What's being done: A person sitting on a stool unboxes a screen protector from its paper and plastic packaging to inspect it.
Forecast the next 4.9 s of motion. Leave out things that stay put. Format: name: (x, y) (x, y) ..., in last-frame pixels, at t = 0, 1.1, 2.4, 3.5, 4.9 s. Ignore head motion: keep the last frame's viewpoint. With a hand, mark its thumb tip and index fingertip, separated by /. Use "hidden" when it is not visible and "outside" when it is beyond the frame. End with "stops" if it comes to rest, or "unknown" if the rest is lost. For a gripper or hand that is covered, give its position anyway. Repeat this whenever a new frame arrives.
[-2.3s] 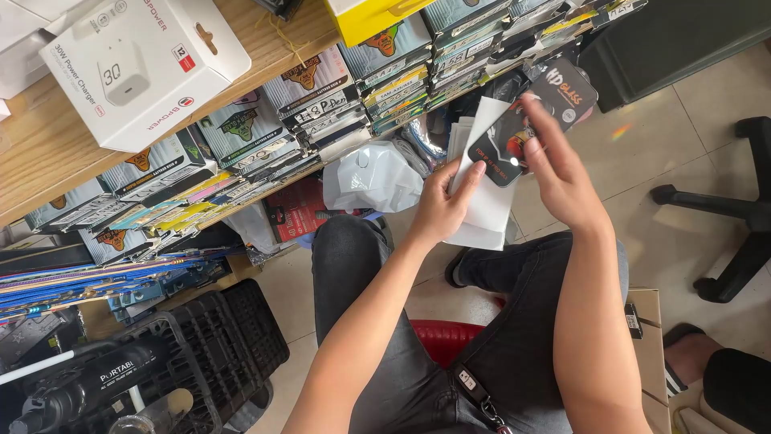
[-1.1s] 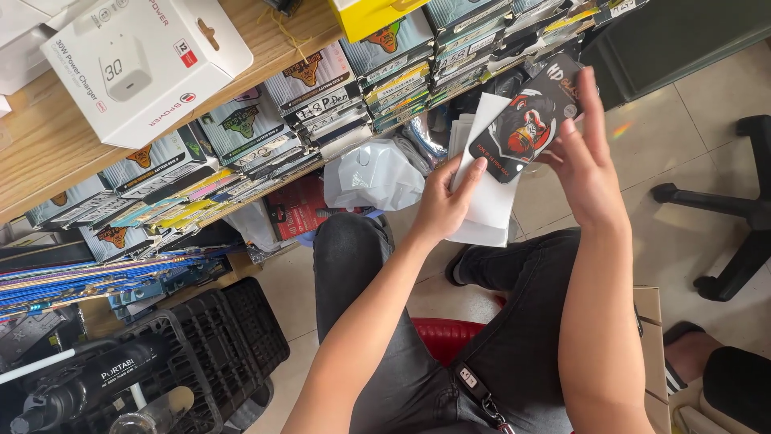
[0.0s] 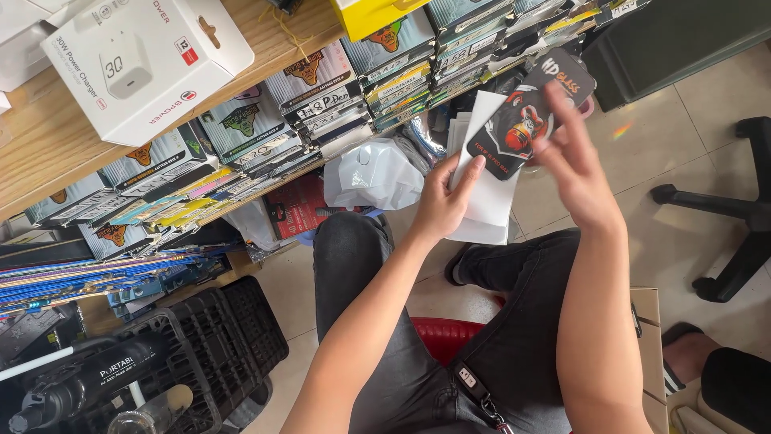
right hand: (533, 145)/(554, 90) (496, 187)/(478, 152) (545, 128)/(558, 79) (503, 194)/(488, 158) (573, 122)/(605, 71)

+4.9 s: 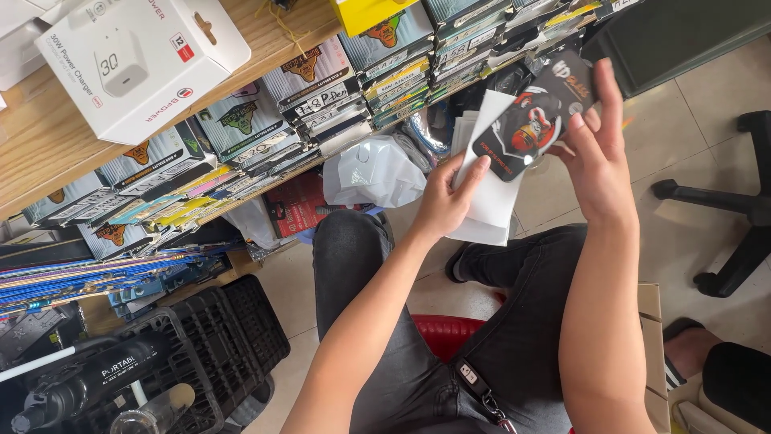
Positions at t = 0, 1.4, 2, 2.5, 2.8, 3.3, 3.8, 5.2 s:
left hand: (494, 159)/(499, 165) (489, 164)/(494, 163) (488, 160)/(493, 161) (484, 159)/(496, 161) (479, 158)/(490, 154) (475, 156)/(485, 156) (484, 162)/(496, 156) (494, 163)/(500, 159)
right hand: (573, 117)/(604, 65) (501, 190)/(482, 152) (521, 166)/(521, 110) (561, 124)/(585, 69) (545, 141)/(551, 90) (519, 183)/(494, 157) (537, 147)/(550, 87) (513, 182)/(499, 142)

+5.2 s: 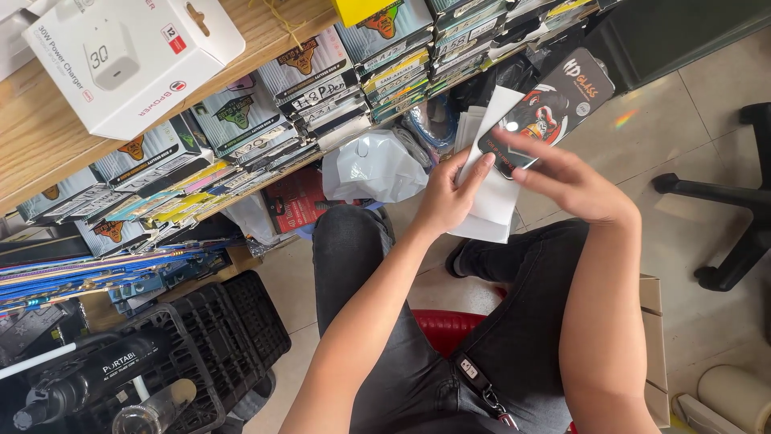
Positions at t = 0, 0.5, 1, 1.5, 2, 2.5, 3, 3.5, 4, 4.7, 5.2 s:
black HD Glass screen protector: (546, 113) (532, 103) (533, 106) (519, 90) (538, 113) (539, 111) (545, 112) (548, 124) (601, 91) (553, 113) (538, 132)
white paper sleeve: (494, 165) (487, 157) (489, 158) (477, 150) (495, 164) (490, 164) (495, 164) (498, 182) (495, 203) (495, 210) (494, 211)
stack of white sleeved screen protectors: (479, 177) (475, 171) (477, 173) (470, 166) (482, 177) (478, 176) (479, 176) (478, 164) (483, 159) (482, 167) (481, 166)
left hand: (495, 156)/(501, 152) (480, 153)/(491, 149) (483, 155)/(495, 149) (469, 144)/(479, 150) (489, 160)/(500, 150) (489, 153)/(496, 155) (488, 160)/(500, 153) (477, 149)/(495, 157) (489, 161)/(501, 157) (495, 165)/(486, 186) (496, 165)/(474, 185)
right hand: (514, 176)/(500, 136) (522, 169)/(510, 118) (568, 112)/(613, 55) (512, 191)/(483, 164) (561, 115)/(601, 54) (503, 186)/(488, 139) (580, 105)/(637, 59) (553, 127)/(553, 116) (609, 98)/(612, 89) (565, 112)/(555, 107) (566, 111)/(577, 77)

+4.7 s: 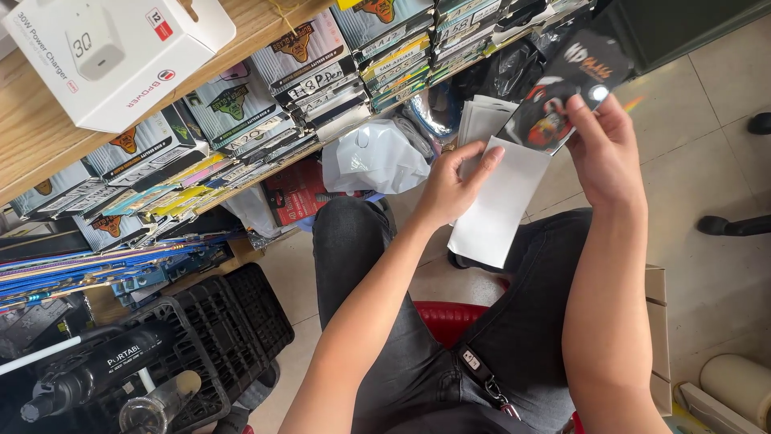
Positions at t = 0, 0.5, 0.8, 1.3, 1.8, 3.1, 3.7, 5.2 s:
black HD Glass screen protector: (560, 99) (544, 120) (513, 156) (492, 196) (579, 140) hidden hidden hidden
white paper sleeve: (499, 201) (498, 202) (496, 201) (492, 196) (579, 140) hidden hidden hidden
stack of white sleeved screen protectors: (485, 157) (485, 156) (482, 155) (483, 151) (489, 154) (513, 165) (515, 166) (473, 159)
white paper sleeve: hidden hidden hidden hidden hidden (513, 169) (515, 169) (500, 148)
left hand: (499, 155)/(489, 177) (501, 155)/(477, 175) (499, 151)/(488, 174) (490, 142)/(478, 172) (478, 138)/(499, 147) (504, 148)/(521, 163) (506, 149)/(523, 163) (486, 145)/(495, 144)
right hand: (573, 99)/(563, 93) (574, 97)/(586, 60) (564, 104)/(551, 93) (521, 154)/(512, 140) (626, 103)/(624, 101) (614, 320)/(613, 318) (615, 311)/(624, 312) (549, 99)/(542, 95)

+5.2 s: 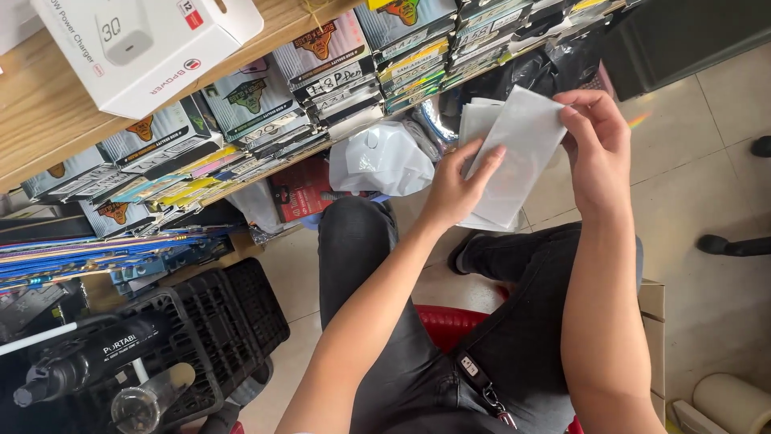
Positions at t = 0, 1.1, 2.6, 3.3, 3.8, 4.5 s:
black HD Glass screen protector: (514, 157) (563, 110) (544, 94) (550, 102) (556, 101) (552, 96)
left hand: (501, 153)/(509, 153) (514, 164)/(513, 178) (496, 138)/(502, 141) (499, 151)/(512, 145) (503, 153)/(514, 152) (501, 144)/(507, 155)
right hand: (565, 111)/(559, 107) (588, 97)/(579, 85) (511, 165)/(490, 134) (532, 132)/(537, 81) (535, 128)/(524, 96) (512, 166)/(494, 135)

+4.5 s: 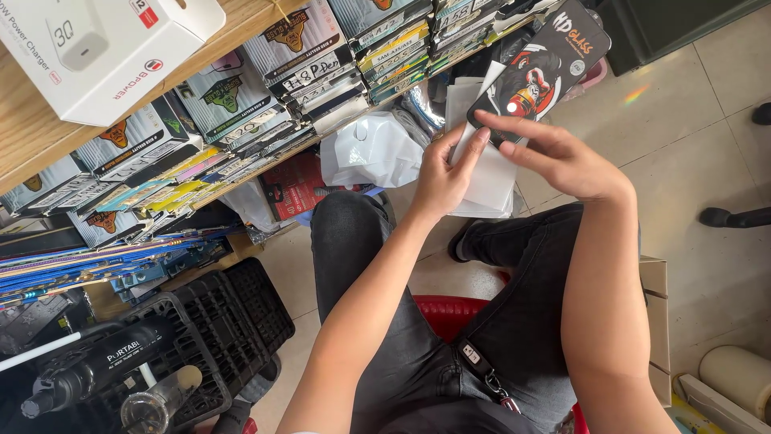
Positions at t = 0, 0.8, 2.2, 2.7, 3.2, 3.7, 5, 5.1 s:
left hand: (489, 128)/(495, 139) (478, 131)/(489, 121) (489, 138)/(502, 138) (486, 133)/(491, 144) (501, 131)/(507, 146) (493, 133)/(500, 141) (484, 134)/(497, 129) (478, 130)/(491, 127)
right hand: (502, 150)/(481, 119) (504, 163)/(479, 119) (583, 75)/(623, 17) (499, 155)/(477, 114) (575, 76)/(600, 20) (500, 155)/(480, 118) (554, 91)/(575, 33) (533, 120)/(529, 69)

